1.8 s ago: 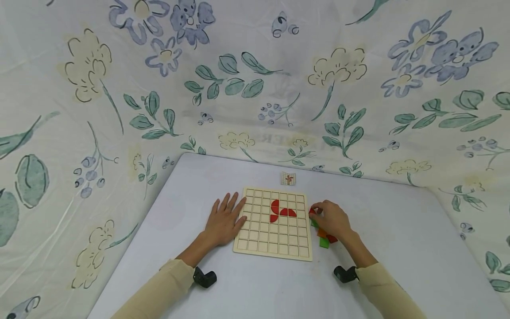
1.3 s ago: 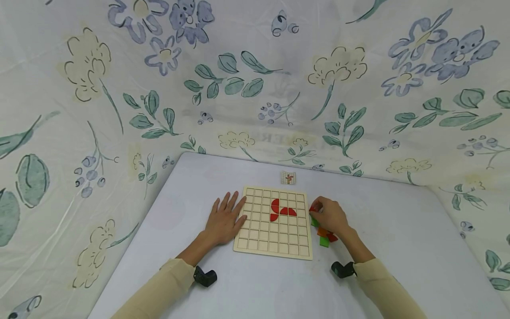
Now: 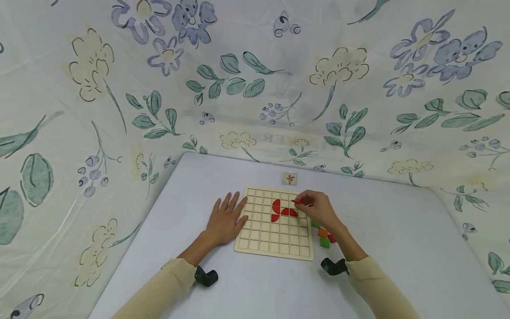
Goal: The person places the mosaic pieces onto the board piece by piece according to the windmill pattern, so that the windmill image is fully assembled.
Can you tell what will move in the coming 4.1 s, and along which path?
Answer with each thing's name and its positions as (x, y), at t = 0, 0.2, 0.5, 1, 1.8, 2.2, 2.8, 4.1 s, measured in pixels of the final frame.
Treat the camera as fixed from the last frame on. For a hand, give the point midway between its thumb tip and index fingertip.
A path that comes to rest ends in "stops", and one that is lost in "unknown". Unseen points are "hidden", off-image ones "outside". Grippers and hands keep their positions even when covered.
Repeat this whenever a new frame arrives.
red quarter-circle mosaic piece: (297, 201) (295, 202) (293, 201) (286, 201) (266, 215) stops
right hand: (290, 204) (288, 206) (287, 204) (281, 203) (262, 215) (260, 216) (260, 217) (292, 218)

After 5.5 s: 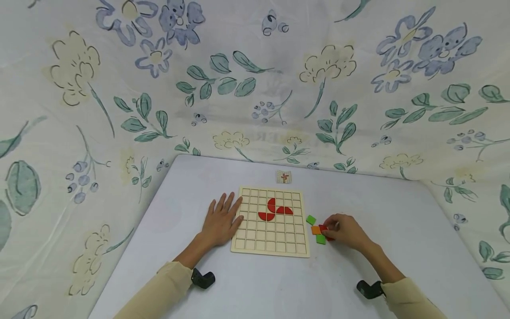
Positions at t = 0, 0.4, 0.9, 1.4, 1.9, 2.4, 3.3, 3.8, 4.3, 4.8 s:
red quarter-circle mosaic piece: (324, 229) (322, 223) (318, 213) (308, 211) (296, 214) (286, 216) (278, 216) stops
right hand: (318, 230) (316, 226) (312, 216) (303, 214) (291, 214) (280, 215) (273, 216) (279, 215) (294, 220) (318, 226)

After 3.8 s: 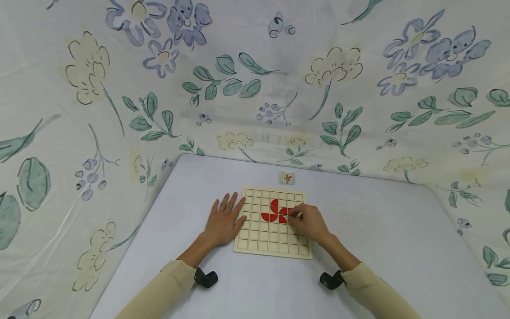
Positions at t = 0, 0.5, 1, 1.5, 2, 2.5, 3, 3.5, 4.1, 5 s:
red quarter-circle mosaic piece: (333, 239) (333, 239) (333, 239) (333, 239) (332, 241) (332, 241) (328, 233) (311, 222) (291, 223) (282, 227)
right hand: (283, 218) (299, 223) (323, 229) (335, 242) (326, 244) (325, 242) (319, 233) (306, 223) (288, 222) (280, 228)

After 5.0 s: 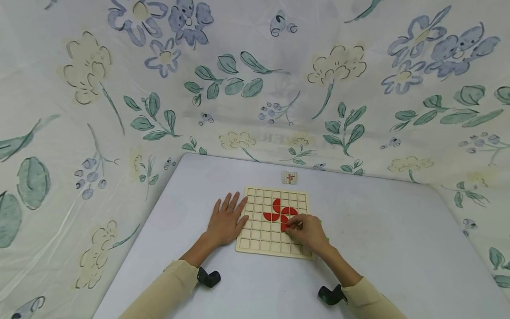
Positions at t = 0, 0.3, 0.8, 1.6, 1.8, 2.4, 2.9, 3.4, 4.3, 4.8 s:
green square mosaic piece: (325, 242) (325, 242) (325, 242) (325, 242) (324, 243) (298, 238) (276, 227) stops
right hand: (282, 228) (286, 226) (314, 226) (319, 245) (318, 245) (292, 240) (272, 230) stops

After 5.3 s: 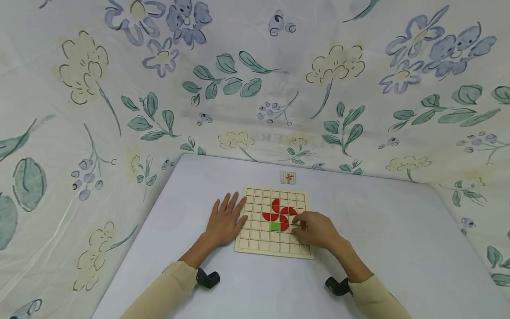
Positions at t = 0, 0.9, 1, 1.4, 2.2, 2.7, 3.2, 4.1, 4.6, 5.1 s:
orange square mosaic piece: hidden (317, 232) (317, 232) (316, 234) (291, 233) (276, 236) stops
right hand: (288, 229) (315, 236) (314, 236) (314, 236) (286, 235) (274, 237) (271, 240) (265, 236) (268, 238) (278, 237)

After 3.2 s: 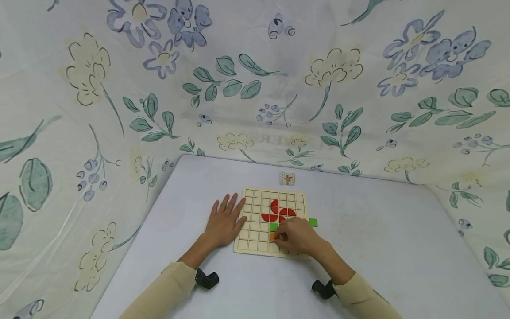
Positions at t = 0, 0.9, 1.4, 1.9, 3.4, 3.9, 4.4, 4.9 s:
green square mosaic piece: (313, 222) (313, 222) (313, 222) hidden (314, 224) (312, 225) (293, 229) hidden
right hand: (270, 241) (264, 236) (267, 239) (277, 237) (309, 227) (306, 227) (288, 232) unknown

